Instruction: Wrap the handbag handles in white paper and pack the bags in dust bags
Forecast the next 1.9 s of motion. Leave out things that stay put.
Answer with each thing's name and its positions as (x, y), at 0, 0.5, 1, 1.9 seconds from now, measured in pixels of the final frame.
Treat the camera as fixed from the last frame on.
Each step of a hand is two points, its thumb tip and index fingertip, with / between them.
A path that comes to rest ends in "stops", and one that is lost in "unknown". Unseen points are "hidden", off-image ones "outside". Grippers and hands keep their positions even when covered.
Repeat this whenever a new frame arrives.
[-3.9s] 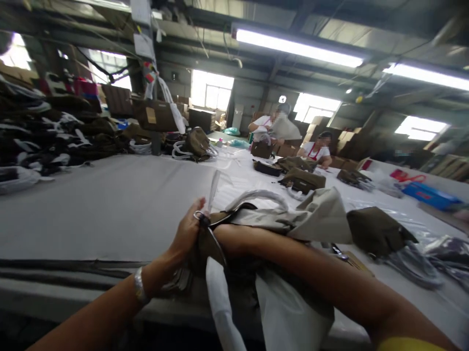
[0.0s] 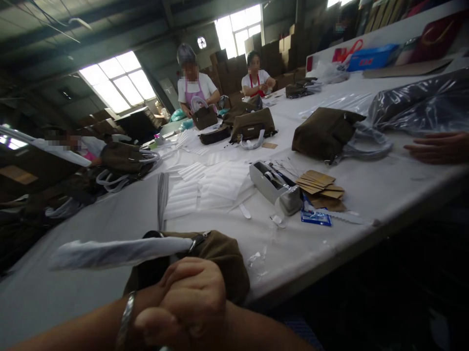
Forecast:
olive handbag with white-wrapped handles: (194, 271) (156, 322) (151, 320) (164, 324)
right hand: (143, 321)/(175, 328) (236, 245)/(223, 289) (204, 281)/(203, 311) (223, 243)/(227, 235)

